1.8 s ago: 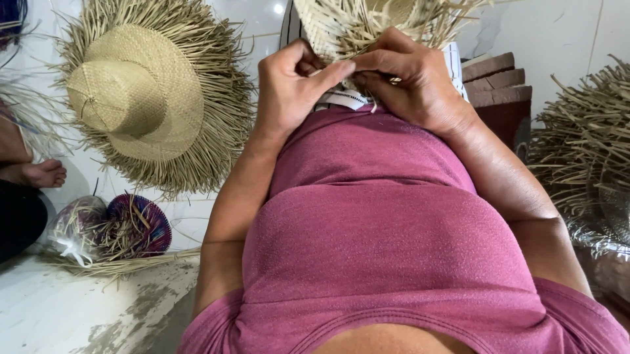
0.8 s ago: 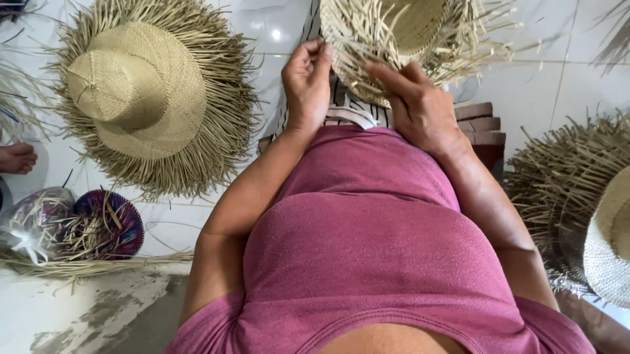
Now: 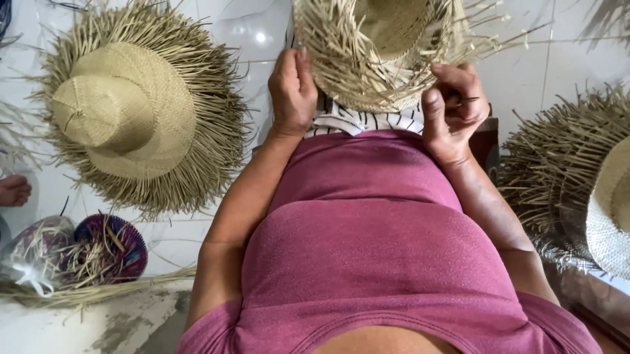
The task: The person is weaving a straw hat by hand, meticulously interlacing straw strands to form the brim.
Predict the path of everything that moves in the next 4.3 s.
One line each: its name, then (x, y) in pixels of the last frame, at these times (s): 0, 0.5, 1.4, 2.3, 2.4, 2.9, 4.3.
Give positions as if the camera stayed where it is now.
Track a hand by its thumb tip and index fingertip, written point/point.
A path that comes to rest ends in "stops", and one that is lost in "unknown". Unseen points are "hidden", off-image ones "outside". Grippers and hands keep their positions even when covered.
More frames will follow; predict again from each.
woven straw hat with loose strands: (382, 34) (419, 1) (551, 35) (369, 1) (373, 7) (381, 14) (380, 24)
left hand: (306, 55)/(308, 64) (339, 90)/(352, 81) (314, 73)/(325, 56) (356, 100)/(356, 106) (345, 103)/(349, 109) (332, 91)/(333, 65) (315, 69)/(312, 65)
right hand: (426, 88)/(434, 70) (438, 49)/(441, 21) (477, 75)/(476, 63) (359, 98)/(354, 73) (377, 77)/(367, 61) (408, 24)/(395, 16) (379, 49)/(389, 59)

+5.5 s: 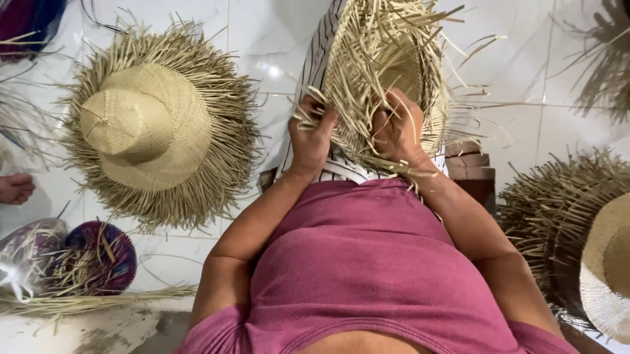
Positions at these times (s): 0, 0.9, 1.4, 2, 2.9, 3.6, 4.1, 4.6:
woven straw hat with loose strands: (387, 79) (389, 75) (384, 70) (374, 59) (388, 72) (393, 80) (383, 79) (379, 77)
left hand: (337, 110)/(332, 109) (360, 166)/(314, 91) (345, 115)/(336, 97) (325, 78)/(336, 73) (341, 98)/(344, 105) (367, 151)/(367, 125) (331, 99)/(337, 95) (325, 103)/(322, 90)
right hand: (374, 108)/(371, 97) (377, 110)/(379, 97) (372, 109)/(377, 110) (392, 73)/(408, 85) (378, 72)/(377, 92) (392, 80)/(390, 66) (373, 80)/(370, 91) (368, 84)/(373, 105)

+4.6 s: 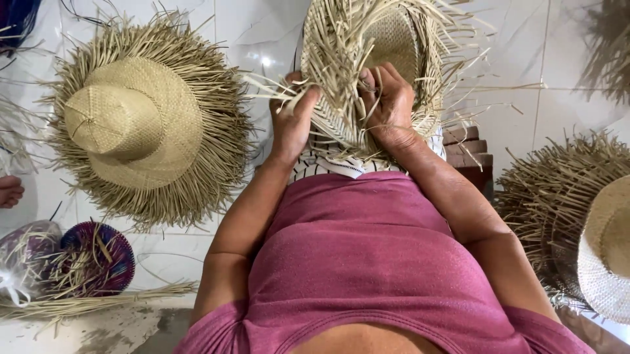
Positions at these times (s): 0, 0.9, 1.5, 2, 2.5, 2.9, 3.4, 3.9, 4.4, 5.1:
woven straw hat with loose strands: (372, 64) (379, 58) (386, 55) (401, 58) (379, 60) (381, 61) (380, 63) (384, 62) (387, 61) (385, 57)
left hand: (317, 93)/(313, 79) (342, 109)/(331, 88) (321, 88)/(340, 104) (333, 79)/(329, 61) (343, 108)/(355, 96) (327, 97)/(318, 87) (334, 109)/(329, 87) (341, 96)/(331, 83) (323, 86)/(336, 96) (324, 87)/(323, 78)
right hand: (360, 72)/(366, 93) (378, 74)/(377, 77) (380, 62)/(378, 54) (394, 68)/(385, 75) (388, 55)/(385, 69) (377, 62)/(372, 70) (385, 84)/(385, 87) (377, 77)/(374, 74) (379, 81)/(386, 78) (371, 89)/(378, 93)

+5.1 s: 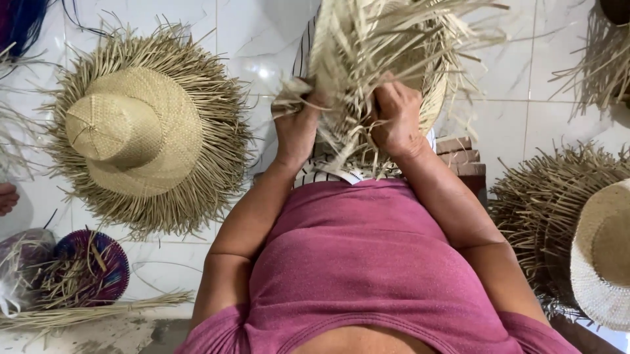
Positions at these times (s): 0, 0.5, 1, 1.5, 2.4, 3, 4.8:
woven straw hat with loose strands: (382, 67) (379, 76) (374, 73) (374, 77) (379, 71) stops
left hand: (324, 94)/(323, 86) (343, 119)/(345, 110) (323, 86)/(322, 106) (335, 127)/(332, 102) (320, 108)/(320, 97) (324, 102)/(317, 87) (353, 135)/(343, 109)
right hand: (368, 97)/(376, 101) (380, 93)/(383, 93) (369, 102)/(377, 114) (372, 92)/(368, 108) (371, 88)/(384, 99) (361, 88)/(357, 78) (373, 74)/(369, 88)

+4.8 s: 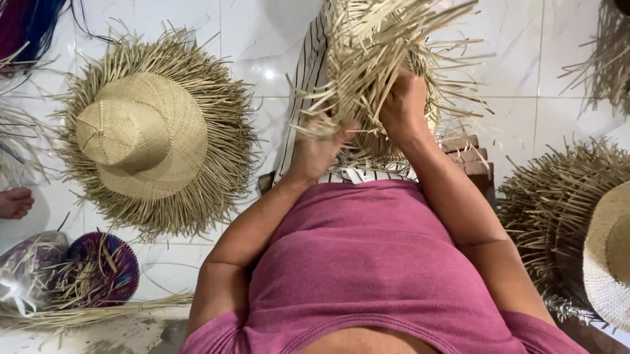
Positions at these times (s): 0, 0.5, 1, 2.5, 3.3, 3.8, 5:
woven straw hat with loose strands: (379, 69) (376, 64) (381, 68) (371, 70) (374, 75) (370, 72) (371, 57)
left hand: (355, 134)/(345, 108) (319, 57)/(310, 51) (340, 123)/(339, 106) (303, 59)/(308, 70) (331, 111)/(318, 93) (303, 36)/(305, 46) (368, 137)/(377, 110)
right hand: (375, 72)/(371, 86) (353, 94)/(367, 97) (377, 64)/(369, 72) (340, 90)/(351, 103) (354, 81)/(353, 85) (369, 89)/(362, 100) (382, 114)/(447, 46)

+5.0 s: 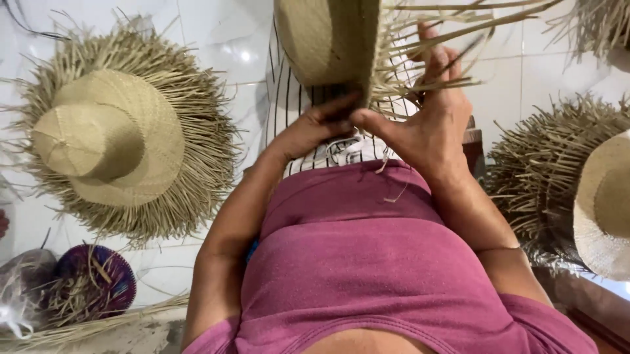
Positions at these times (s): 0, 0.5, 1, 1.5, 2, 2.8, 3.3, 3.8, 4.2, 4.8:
woven straw hat with loose strands: (340, 39) (597, 41) (572, 153) (550, 250) (550, 250) (550, 250) (550, 250) (550, 250) (550, 250) hidden
woven straw hat with fringed brim: (110, 138) (110, 138) (110, 138) (110, 138) (110, 138) (110, 138) (111, 134) (63, 156) (31, 159) (30, 148)
left hand: (350, 124)/(357, 92) (338, 101)/(355, 88) (334, 99)/(350, 87) (331, 95)/(346, 84) (129, 96)/(93, 99) (112, 117)/(101, 95) (162, 110)/(165, 105) (53, 129)/(38, 130) (58, 125)/(41, 125) (7, 137)/(7, 125)
right hand: (358, 103)/(423, 21) outside outside (592, 153)/(581, 151) (402, 121)/(396, 110) (340, 80)/(353, 87) (343, 79)/(356, 85) stops

